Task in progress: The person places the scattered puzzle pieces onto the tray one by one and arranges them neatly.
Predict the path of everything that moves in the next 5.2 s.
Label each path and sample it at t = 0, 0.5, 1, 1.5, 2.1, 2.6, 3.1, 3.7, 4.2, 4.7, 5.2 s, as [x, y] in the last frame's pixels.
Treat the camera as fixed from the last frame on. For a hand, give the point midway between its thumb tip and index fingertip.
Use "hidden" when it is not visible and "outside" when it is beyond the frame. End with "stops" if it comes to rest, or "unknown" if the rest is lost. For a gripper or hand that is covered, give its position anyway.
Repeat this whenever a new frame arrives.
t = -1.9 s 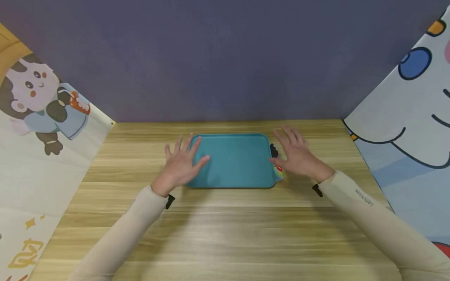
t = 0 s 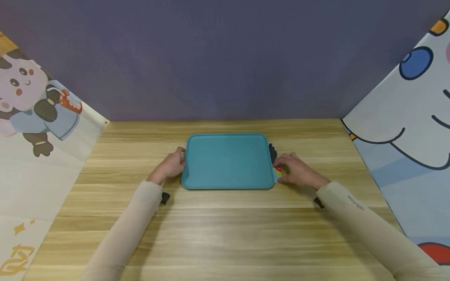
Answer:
red and yellow puzzle piece: [278, 172] [281, 171] [269, 158] [236, 147] [210, 148] [203, 151] stops
right hand: [279, 175] [282, 174] [270, 161] [237, 152] [210, 152] [203, 153] [203, 156] [219, 147] [242, 143] [260, 144] [272, 150]

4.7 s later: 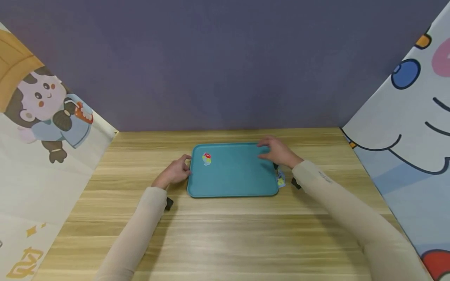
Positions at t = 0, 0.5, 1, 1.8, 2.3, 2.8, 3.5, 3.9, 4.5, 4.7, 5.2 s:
blue and yellow puzzle piece: [281, 181] [281, 181] [281, 181] [281, 181] [287, 177] [283, 177] [285, 176] [285, 175] [283, 161] [276, 158] [259, 153]
right hand: [261, 152] [272, 157] [282, 168] [281, 184] [289, 179] [289, 170] [284, 176] [285, 175] [282, 162] [275, 159] [258, 153]

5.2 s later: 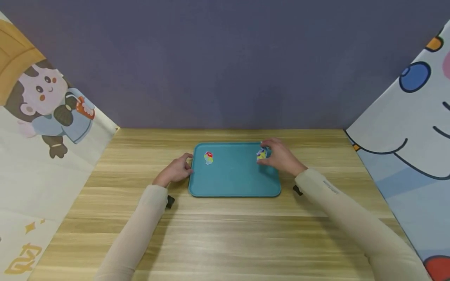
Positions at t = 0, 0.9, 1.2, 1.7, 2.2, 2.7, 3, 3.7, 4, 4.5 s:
blue and yellow puzzle piece: [262, 154] [228, 158] [221, 158] stops
right hand: [261, 154] [226, 158] [219, 159] [219, 163] [225, 155] [244, 149] [257, 147] [281, 156] stops

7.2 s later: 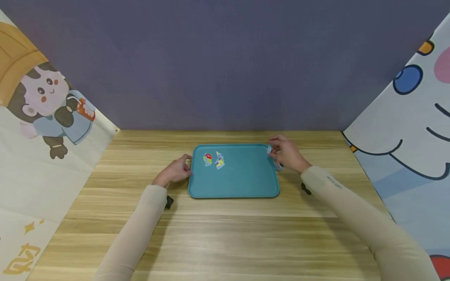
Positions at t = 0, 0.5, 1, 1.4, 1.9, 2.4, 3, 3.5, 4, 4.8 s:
small pale blue puzzle piece: [269, 150] [254, 155] [235, 160] [231, 162] stops
right hand: [270, 149] [256, 156] [237, 160] [231, 163] [233, 162] [245, 156] [264, 153] [277, 160] [281, 164] [283, 159]

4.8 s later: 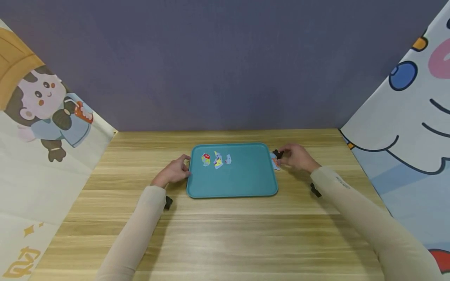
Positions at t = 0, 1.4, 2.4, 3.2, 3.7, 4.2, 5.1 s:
narrow pale blue puzzle piece: [279, 155] [246, 158] [240, 160] stops
right hand: [281, 157] [247, 159] [240, 161] [261, 151] [278, 154] [280, 157] [279, 152]

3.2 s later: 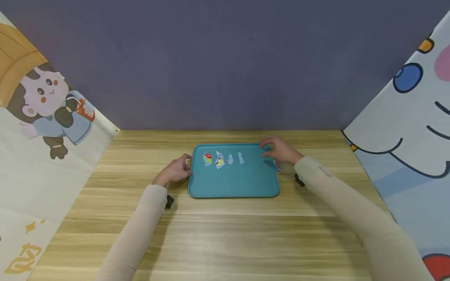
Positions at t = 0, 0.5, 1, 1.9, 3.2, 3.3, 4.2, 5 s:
orange puzzle piece with black back: [278, 153] [278, 153] [281, 156] [282, 151] [251, 154] stops
right hand: [263, 152] [280, 155] [282, 158] [280, 153] [252, 154] [251, 155] [255, 160] [276, 159]

